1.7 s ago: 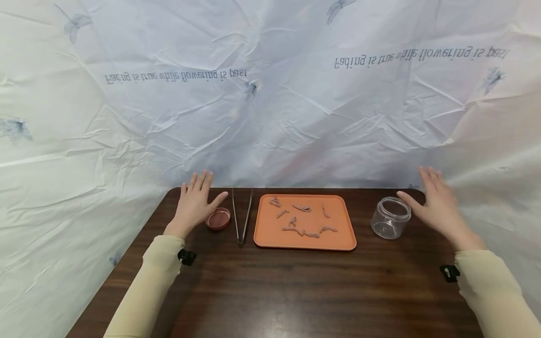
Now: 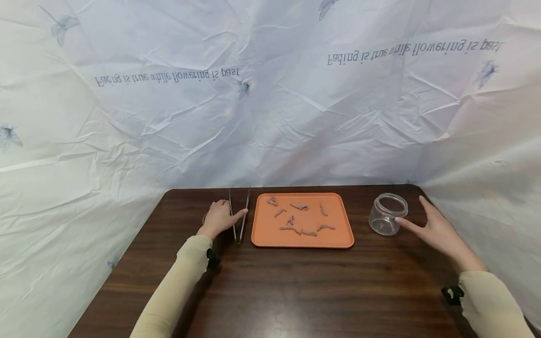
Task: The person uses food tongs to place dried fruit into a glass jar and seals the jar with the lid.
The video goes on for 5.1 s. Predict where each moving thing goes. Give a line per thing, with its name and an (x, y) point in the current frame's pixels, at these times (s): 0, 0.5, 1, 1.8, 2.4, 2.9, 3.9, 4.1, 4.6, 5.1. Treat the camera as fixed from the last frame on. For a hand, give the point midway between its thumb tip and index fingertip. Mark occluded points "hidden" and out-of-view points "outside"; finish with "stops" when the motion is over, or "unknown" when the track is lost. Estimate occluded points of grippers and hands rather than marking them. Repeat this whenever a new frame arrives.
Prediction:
metal food tongs: (239, 217) (240, 215) (244, 213) (244, 211) (244, 206) (233, 197) (246, 194) (248, 196) (254, 206) (259, 211)
left hand: (236, 208) (243, 213) (246, 210) (245, 212) (244, 216) (231, 202) (241, 200) (243, 202) (251, 212) (254, 218)
right hand: (415, 207) (408, 214) (402, 213) stops

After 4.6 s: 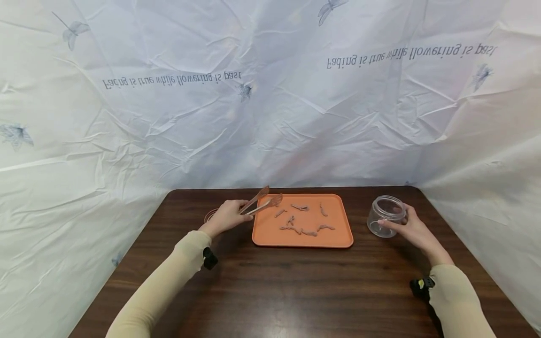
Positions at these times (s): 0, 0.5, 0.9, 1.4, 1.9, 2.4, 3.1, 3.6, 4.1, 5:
metal food tongs: (255, 206) (260, 210) (258, 209) (257, 207) (259, 209) (262, 210) (268, 200) (282, 188) (312, 180) (369, 190)
curled dried fruit piece: (273, 202) (273, 202) (273, 202) (268, 200) (272, 199) (276, 204) (283, 193) (298, 179) (331, 172) (391, 187)
left hand: (252, 212) (255, 217) (254, 220) (253, 217) (253, 218) (255, 219) (262, 206) (277, 194) (306, 186) (359, 195)

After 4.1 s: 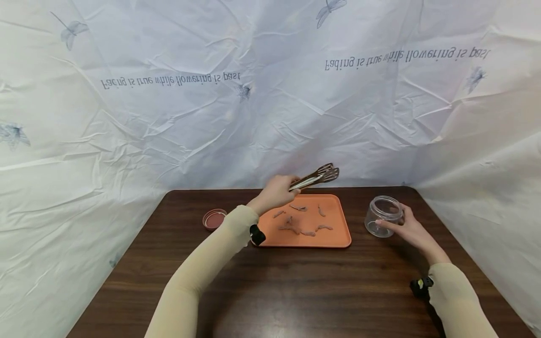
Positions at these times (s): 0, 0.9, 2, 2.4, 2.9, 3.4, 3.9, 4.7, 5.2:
metal food tongs: (310, 180) (366, 190) (367, 202) (364, 201) (323, 184) (294, 181) (275, 198) (272, 216) (271, 219)
curled dried fruit piece: (329, 173) (388, 187) hidden hidden hidden hidden hidden hidden hidden
left hand: (304, 187) (357, 195) (358, 207) (356, 205) (317, 188) (288, 185) (268, 202) (262, 221) (262, 224)

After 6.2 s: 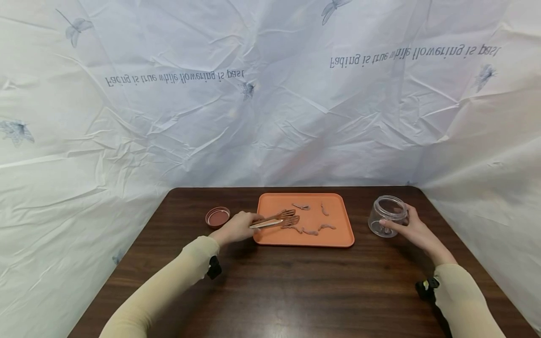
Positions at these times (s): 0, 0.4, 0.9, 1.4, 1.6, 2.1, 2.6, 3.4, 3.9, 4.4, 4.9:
metal food tongs: (273, 221) (272, 221) (271, 212) (267, 189) (266, 191) (273, 208) (275, 214) (277, 216) (275, 216) (275, 216) (275, 198)
curled dried fruit piece: (291, 217) (291, 217) (293, 214) (295, 215) (295, 215) (295, 215) (295, 215) (295, 215) (294, 213) (294, 213) (293, 193)
left hand: (265, 226) (264, 226) (263, 218) (258, 197) (258, 198) (264, 213) (266, 220) (268, 221) (269, 223) (269, 221) (267, 205)

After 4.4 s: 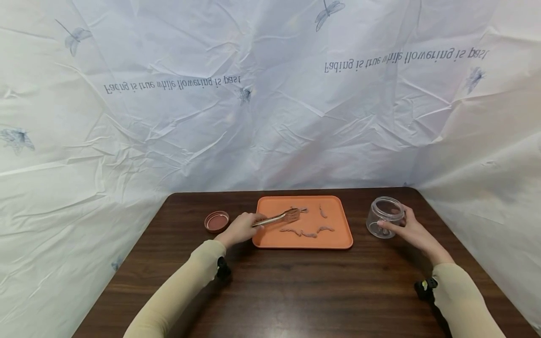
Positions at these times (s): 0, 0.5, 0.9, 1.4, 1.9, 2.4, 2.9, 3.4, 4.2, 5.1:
metal food tongs: (274, 219) (273, 201) (267, 174) (270, 160) (304, 154) (344, 167) (354, 191) (351, 204) (354, 208) (331, 181)
clear glass jar: (385, 218) (385, 218) (385, 218) (385, 218) (378, 219) (370, 221) stops
curled dried fruit piece: (292, 215) (291, 195) (285, 166) (288, 150) (324, 143) (366, 160) (376, 190) (372, 206) hidden hidden
left hand: (267, 224) (266, 208) (259, 181) (263, 168) (298, 162) (335, 174) (344, 194) (341, 208) (345, 211) (320, 187)
right hand: (396, 213) (396, 213) (396, 213) (396, 214) (388, 215) (380, 217) stops

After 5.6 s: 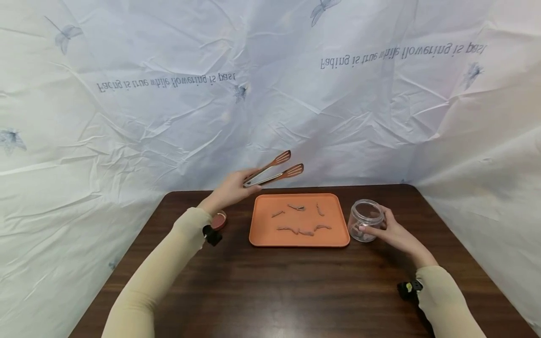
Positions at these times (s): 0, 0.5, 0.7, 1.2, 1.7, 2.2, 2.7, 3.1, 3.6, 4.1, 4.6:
metal food tongs: (272, 172) (288, 201) (295, 215) (304, 227) (303, 228) (300, 226) (299, 216) (296, 224) (298, 226) (304, 210) (320, 192)
long dried fruit strip: (321, 226) (321, 226) (321, 226) (321, 226) (321, 226) (321, 228) (322, 228) (322, 228) (322, 229) (329, 210) (351, 190)
left hand: (266, 178) (280, 206) (287, 217) (294, 229) (294, 232) (292, 231) (291, 222) (287, 228) (289, 230) (295, 216) (311, 198)

